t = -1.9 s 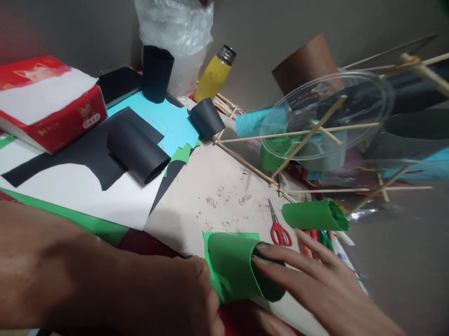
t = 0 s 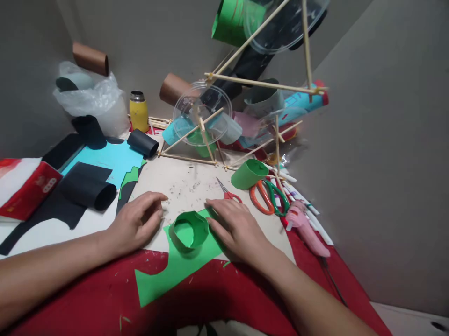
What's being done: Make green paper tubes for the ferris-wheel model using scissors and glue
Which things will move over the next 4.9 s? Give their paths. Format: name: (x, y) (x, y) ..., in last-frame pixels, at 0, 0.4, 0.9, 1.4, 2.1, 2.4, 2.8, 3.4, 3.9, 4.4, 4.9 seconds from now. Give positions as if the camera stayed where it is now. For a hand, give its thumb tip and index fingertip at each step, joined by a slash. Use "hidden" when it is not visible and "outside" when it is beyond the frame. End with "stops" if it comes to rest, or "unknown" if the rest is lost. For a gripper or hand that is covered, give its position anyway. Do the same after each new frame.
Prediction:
green paper tube glued to a green sheet: (188, 243) (188, 243) (204, 253) (211, 271) (237, 281) (236, 276) (228, 272) (223, 254) (192, 229) (198, 224) (198, 224)
left hand: (160, 212)/(167, 203) (164, 221)/(166, 216) (129, 210)/(122, 191) (192, 275)/(180, 276) (215, 286)/(200, 280) (215, 273)/(210, 272) (206, 288)/(214, 264) unknown
right hand: (210, 218)/(204, 204) (213, 226)/(214, 227) (234, 209)/(233, 208) (248, 217)/(242, 210) (266, 224)/(255, 216) (256, 221)/(250, 220) (244, 217)/(238, 218) (245, 208)/(239, 206) (215, 211)/(212, 200) (244, 229)/(237, 222) (246, 274)/(235, 282)

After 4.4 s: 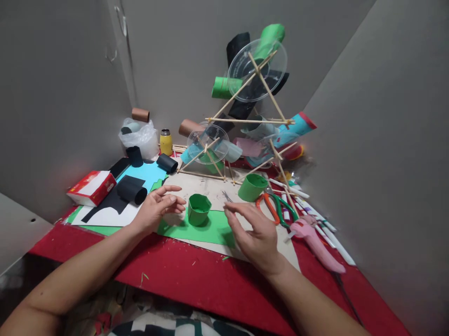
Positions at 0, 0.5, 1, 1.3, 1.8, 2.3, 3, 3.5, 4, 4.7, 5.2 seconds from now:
left hand: (180, 197)/(180, 191) (195, 219)/(210, 213) (198, 218)/(216, 210) (204, 213)/(223, 209) (200, 212)/(205, 203) (217, 224)/(222, 197) unknown
right hand: (228, 213)/(221, 207) (221, 233)/(212, 234) (228, 229)/(225, 235) (234, 229)/(235, 239) (223, 214)/(222, 219) (205, 236)/(208, 211) (205, 237)/(209, 211) unknown

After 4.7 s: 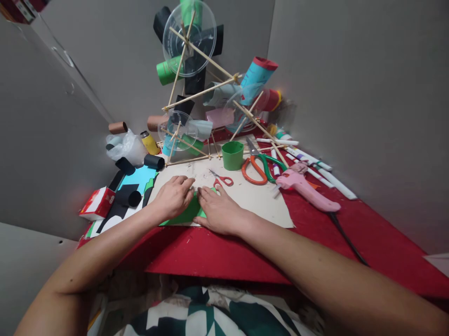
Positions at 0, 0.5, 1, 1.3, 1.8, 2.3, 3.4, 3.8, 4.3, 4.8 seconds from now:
green paper tube glued to a green sheet: (189, 209) (186, 206) (182, 203) (182, 203) (184, 205) (176, 190) (180, 208) (201, 187) (189, 213) (185, 208)
left hand: (192, 190)/(195, 183) (192, 188)/(190, 171) (159, 191)/(167, 198) (176, 218)/(171, 213) (178, 212)/(177, 209) (168, 196)/(172, 194) (161, 181)/(175, 189) (153, 179)/(156, 177) (168, 185)/(182, 194) (175, 189)/(177, 196)
right hand: (193, 218)/(197, 195) (193, 218)/(195, 196) (194, 219)/(195, 195) (194, 220)/(194, 196) (193, 219)/(191, 199) (197, 188)/(198, 182) (187, 191)/(188, 196) (198, 178)/(192, 185) (188, 197)/(188, 199) (193, 186)/(198, 189)

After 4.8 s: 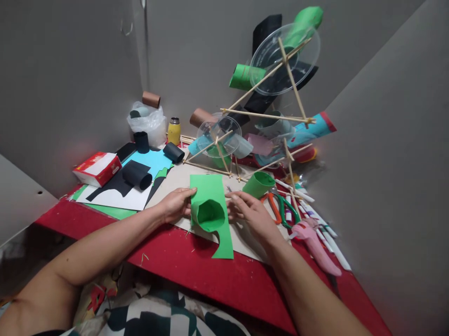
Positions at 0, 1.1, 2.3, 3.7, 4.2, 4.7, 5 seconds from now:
green paper tube glued to a green sheet: (210, 214) (204, 200) (223, 206) (192, 184) (190, 181) (189, 177) (190, 177)
small red scissors: (230, 191) (230, 191) (230, 191) (235, 198) (236, 199) (237, 194) (244, 193)
left hand: (202, 189)/(200, 197) (190, 182)/(196, 198) (204, 206)/(206, 214) (184, 180)/(183, 182) (180, 176)/(181, 177) (179, 174)/(178, 175) (177, 174)/(180, 173)
right hand: (229, 196)/(224, 199) (232, 252)/(225, 233) (234, 215)/(220, 215) (237, 199)/(240, 196) (235, 204)/(238, 199) (234, 195)/(236, 192) (244, 200)/(238, 193)

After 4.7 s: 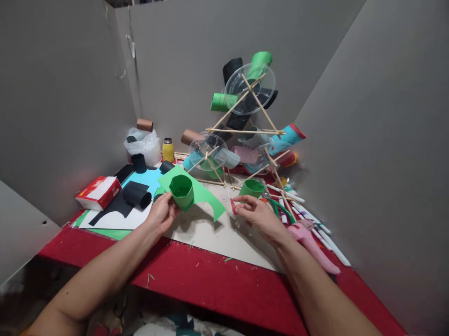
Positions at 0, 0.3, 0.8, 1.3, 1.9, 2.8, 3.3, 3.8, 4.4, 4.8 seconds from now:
green paper tube glued to a green sheet: (186, 192) (188, 192) (186, 193) (182, 189) (179, 185) (179, 185) (179, 186) (188, 193) (191, 195) (192, 196)
small red scissors: (233, 204) (237, 203) (237, 215) (217, 229) (208, 234) (206, 230) (207, 227) (210, 223) stops
left hand: (177, 190)/(176, 191) (176, 190)/(178, 190) (178, 190)/(178, 190) (174, 188)/(172, 190) (173, 185)/(169, 186) (173, 185)/(169, 186) (175, 185)/(171, 184) (184, 193)/(177, 195) (188, 196)/(185, 195) (192, 199)/(187, 197)
right hand: (230, 205)/(232, 202) (237, 209)/(233, 203) (229, 217)/(233, 209) (208, 239)/(218, 231) (214, 242)/(217, 240) (196, 242)/(212, 245) (196, 235)/(213, 243) (202, 224)/(213, 238) (204, 221)/(217, 236) (206, 221)/(219, 237)

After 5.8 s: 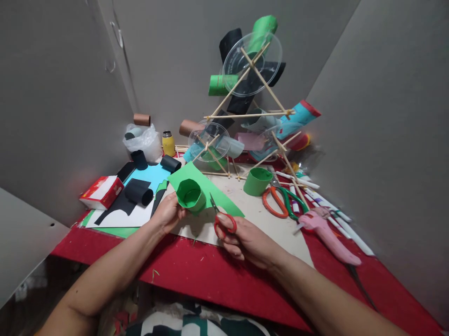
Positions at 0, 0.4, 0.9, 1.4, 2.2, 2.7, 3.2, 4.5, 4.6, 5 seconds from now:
green paper tube glued to a green sheet: (196, 192) (195, 193) (195, 195) (196, 197) (193, 204) (209, 191) (208, 192) (205, 192) (205, 193) (203, 190)
small red scissors: (220, 216) (221, 217) (223, 217) (224, 217) (223, 222) (228, 211) (225, 212) stops
right hand: (218, 213)/(222, 235) (215, 215)/(229, 234) (217, 217)/(235, 233) (218, 220)/(237, 235) (216, 230)/(236, 244) (221, 206)/(232, 225) (217, 209)/(223, 226) (212, 215)/(226, 230) (213, 215)/(227, 230) (216, 214)/(231, 231)

